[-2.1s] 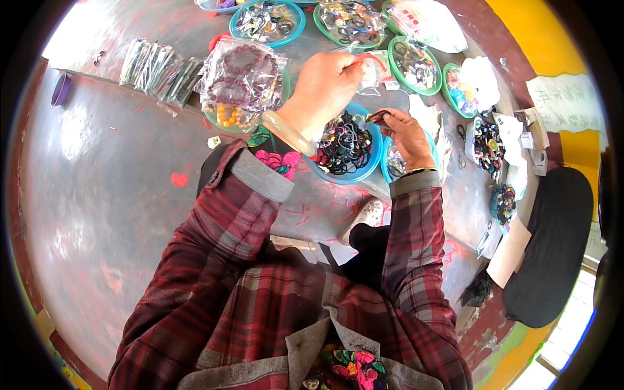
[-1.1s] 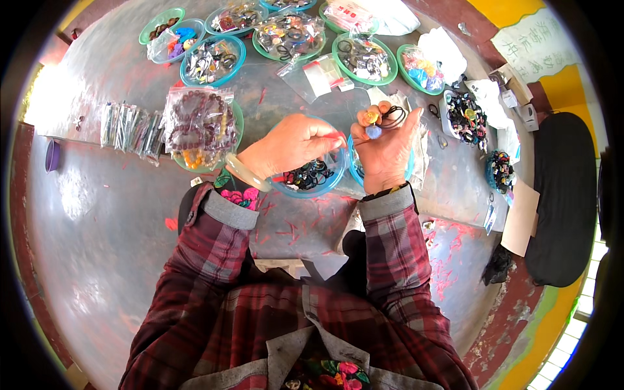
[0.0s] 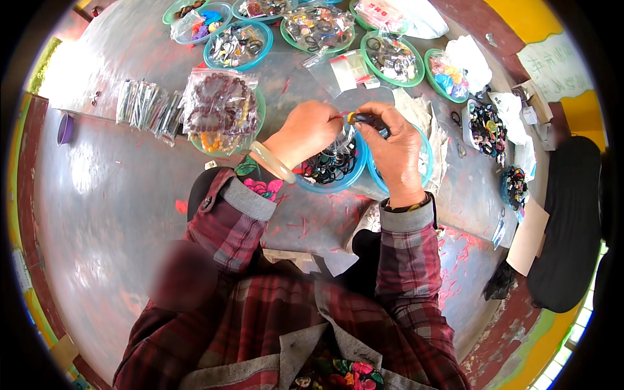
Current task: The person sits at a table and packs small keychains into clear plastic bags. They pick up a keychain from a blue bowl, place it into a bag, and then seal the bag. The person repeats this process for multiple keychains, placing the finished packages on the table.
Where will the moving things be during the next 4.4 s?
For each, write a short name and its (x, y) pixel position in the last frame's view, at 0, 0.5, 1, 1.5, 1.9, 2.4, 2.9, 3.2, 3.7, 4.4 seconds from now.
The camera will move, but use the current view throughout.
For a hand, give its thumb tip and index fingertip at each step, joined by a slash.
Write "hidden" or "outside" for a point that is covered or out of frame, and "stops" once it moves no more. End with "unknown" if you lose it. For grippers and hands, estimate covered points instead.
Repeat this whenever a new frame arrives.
small clear plastic bag: (341, 133) (347, 140) (348, 138) (352, 130) (351, 124) (359, 120) (367, 108) (370, 108) (360, 111) (360, 114)
black hair tie with amber and blue beads: (368, 121) (359, 127) (354, 130) (349, 133) (350, 128) (358, 127) (366, 114) (367, 113) (356, 118) (357, 123)
left hand: (343, 120)/(332, 122) (344, 126)/(345, 124) (344, 125)/(351, 123) (344, 120)/(349, 119) (345, 106)/(353, 111) (355, 112)/(356, 117) (363, 131)/(365, 131) (363, 134)/(364, 130) (346, 98)/(354, 97) (346, 98)/(356, 98)
right hand: (360, 128)/(363, 111) (363, 130)/(358, 120) (365, 129)/(358, 117) (373, 122)/(380, 105) (362, 125)/(361, 121) (379, 111)/(373, 112) (390, 105)/(384, 106) (387, 107)/(380, 103) (373, 111)/(369, 108) (381, 108)/(377, 107)

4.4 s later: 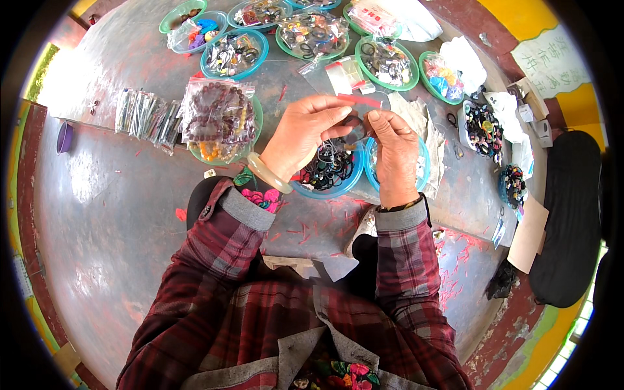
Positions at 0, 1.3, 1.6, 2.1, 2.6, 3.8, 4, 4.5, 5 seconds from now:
small clear plastic bag: (355, 121) (349, 133) (347, 137) (347, 139) (348, 140) (349, 136) (347, 140) (348, 139) (349, 132)
left hand: (340, 106)/(351, 105) (348, 122)/(353, 119) (345, 127)/(351, 120) (344, 131)/(352, 124) (344, 132)/(353, 124) (347, 128)/(350, 122) (345, 131)/(352, 124) (344, 132)/(352, 125) (344, 125)/(349, 120)
right hand: (375, 114)/(371, 113) (360, 123)/(360, 115) (358, 126)/(358, 119) (357, 128)/(359, 124) (357, 130)/(358, 125) (358, 128)/(358, 121) (358, 129)/(358, 124) (358, 130)/(360, 129) (364, 126)/(366, 121)

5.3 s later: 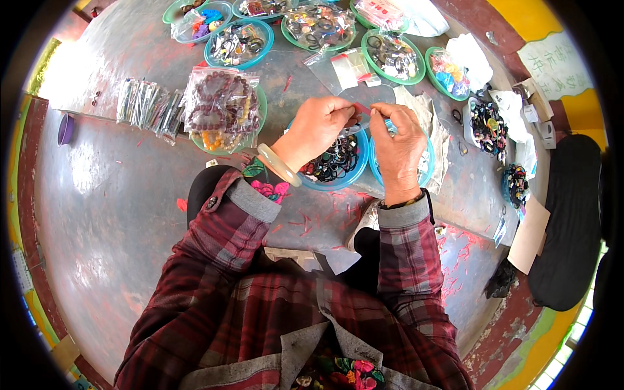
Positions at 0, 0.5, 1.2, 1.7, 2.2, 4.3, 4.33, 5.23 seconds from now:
small clear plastic bag: (357, 119) (355, 126) (354, 130) (356, 131) (354, 131) (343, 119) (344, 124) (342, 141)
black hair tie with amber and blue beads: (353, 125) (352, 130) hidden hidden (354, 133) (345, 121) (345, 126) (342, 142)
left hand: (350, 110)/(356, 111) (354, 116)/(355, 112) (349, 121)/(359, 114) (351, 123)/(360, 118) (355, 117)/(361, 115) (344, 92)/(352, 94) (344, 95)/(351, 98) (344, 111)/(348, 113)
right hand: (377, 114)/(377, 109) (365, 119)/(366, 111) (364, 120)/(367, 118) (366, 121)/(369, 120) (369, 115)/(366, 114) (428, 254)/(430, 254) (426, 259)/(428, 259) (412, 291)/(413, 288)

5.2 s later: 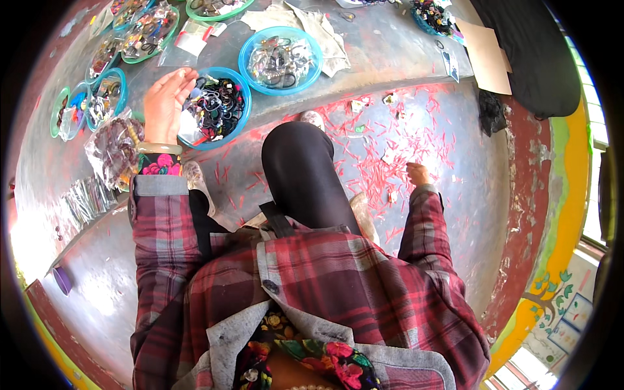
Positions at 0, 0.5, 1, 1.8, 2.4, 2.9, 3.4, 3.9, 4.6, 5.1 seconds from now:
small clear plastic bag: (194, 95) (199, 95) (180, 77) (184, 75) (178, 75) (174, 76) (173, 76) (177, 78) (183, 80) (181, 74)
black hair tie with amber and blue beads: (195, 95) (189, 89) (182, 80) (185, 76) (182, 79) (178, 78) (174, 78) (177, 79) (180, 77) (182, 76)
left hand: (174, 74)/(182, 72) (180, 70)/(192, 67) (146, 72)/(160, 63) (165, 67)/(172, 58) (159, 68)/(170, 59) (144, 69)/(164, 59) (159, 68)/(168, 66) (164, 66)/(172, 67) (175, 79)/(174, 80) (163, 71)/(172, 80)
right hand: (400, 168)/(399, 165) (383, 113)/(378, 113) (187, 57)/(187, 54) (189, 50)/(187, 49) (188, 54)/(181, 49) (187, 49)/(180, 51) (181, 45)/(178, 41) (176, 56)/(179, 58) (183, 74)/(181, 65) (191, 49)/(190, 53)

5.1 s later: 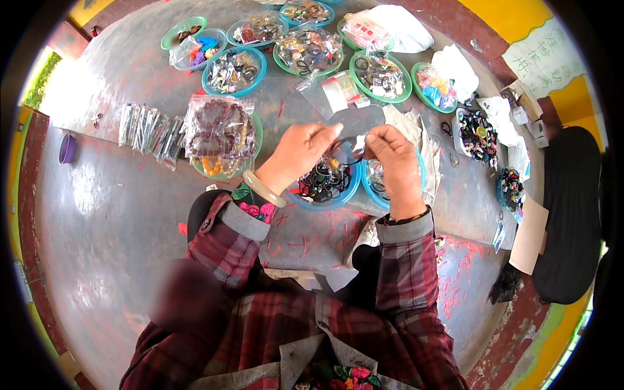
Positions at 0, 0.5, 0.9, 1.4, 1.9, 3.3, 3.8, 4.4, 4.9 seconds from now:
small clear plastic bag: (348, 149) (356, 123) (352, 122) (348, 123) (338, 121) (345, 146) (349, 149) (356, 155) (350, 139)
black hair tie with amber and blue beads: (348, 151) (354, 125) (351, 122) (346, 121) (338, 120) (344, 149) (349, 153) (355, 160) (349, 144)
left hand: (339, 134)/(334, 143) (334, 134)/(339, 132) (329, 127)/(332, 121) (317, 121)/(323, 118) (309, 114)/(316, 113) (335, 126)/(344, 128) (345, 137)/(350, 137) (349, 153)/(352, 149) (335, 132)/(343, 134)
right hand: (370, 137)/(367, 139) (384, 127)/(381, 130) (373, 130)/(372, 133) (367, 132)/(364, 133) (359, 134)/(354, 135) (363, 138)/(360, 133) (374, 128)/(367, 128) (366, 134)/(364, 133) (373, 126)/(368, 128)

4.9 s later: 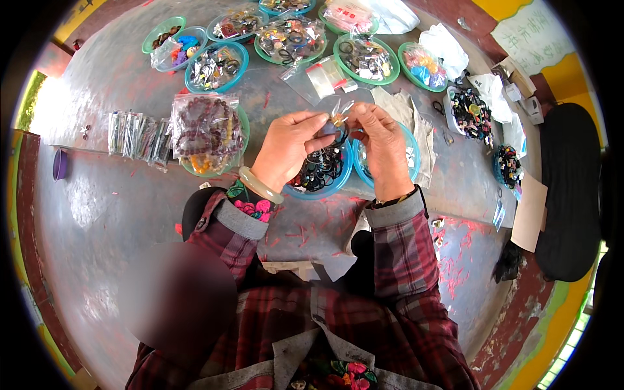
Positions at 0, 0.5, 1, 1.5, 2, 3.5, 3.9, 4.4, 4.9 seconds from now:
small clear plastic bag: (336, 124) (335, 125) (325, 135) (323, 132) (321, 129) (347, 108) (344, 114) (344, 120) (341, 124)
black hair tie with amber and blue beads: (336, 129) (335, 129) (326, 139) (324, 136) (322, 131) (347, 109) (345, 116) (345, 122) (340, 125)
left hand: (320, 117)/(329, 119) (317, 112)/(328, 114) (314, 110)/(322, 114) (309, 107)/(318, 111) (302, 104)/(315, 107) (319, 109)/(326, 113) (324, 120)/(327, 116) (326, 123)/(329, 121) (315, 107)/(326, 113)
right hand: (360, 109)/(355, 111) (350, 113)/(348, 113) (340, 119)/(337, 122) (341, 116)/(339, 120) (337, 121)/(335, 126) (360, 112)/(355, 112) (356, 115)/(352, 114) (361, 112)/(355, 112) (362, 112)/(354, 112)

